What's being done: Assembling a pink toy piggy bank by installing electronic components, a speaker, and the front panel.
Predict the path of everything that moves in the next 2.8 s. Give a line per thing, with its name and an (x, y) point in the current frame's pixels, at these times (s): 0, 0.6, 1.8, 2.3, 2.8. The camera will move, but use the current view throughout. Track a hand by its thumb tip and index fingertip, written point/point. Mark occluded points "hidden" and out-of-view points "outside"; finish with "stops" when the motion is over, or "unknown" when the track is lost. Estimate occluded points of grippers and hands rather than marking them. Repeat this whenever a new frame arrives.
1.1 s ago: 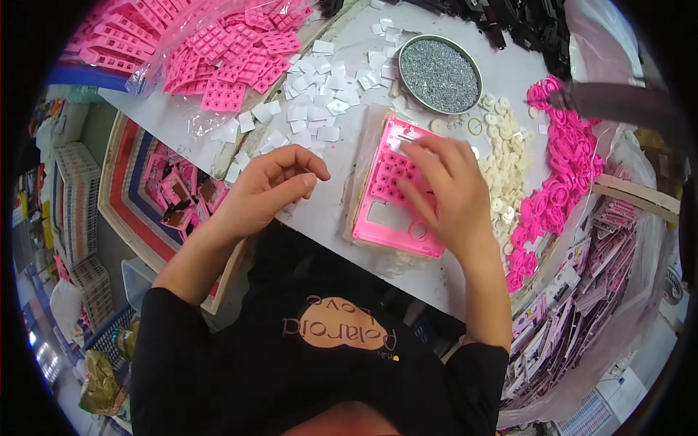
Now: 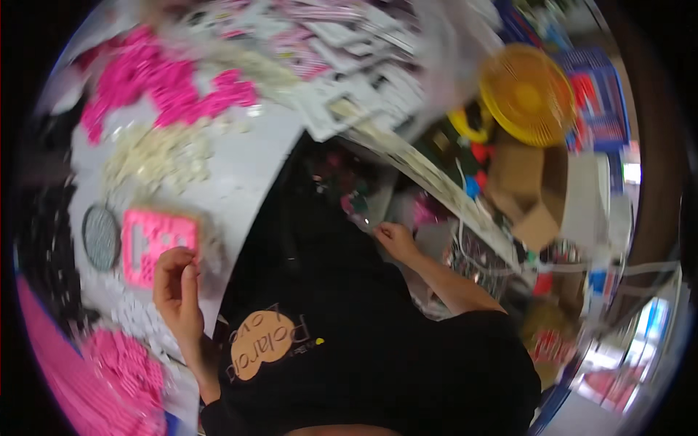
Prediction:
left hand: (189, 267)/(187, 257) (237, 226)/(242, 216) (253, 215)/(257, 207) (246, 219)/(250, 211) (247, 221)/(251, 216)
right hand: (373, 232)/(375, 233) (457, 246)/(460, 246) (491, 305)/(488, 307) (491, 306)/(493, 307) (482, 299)/(477, 301)

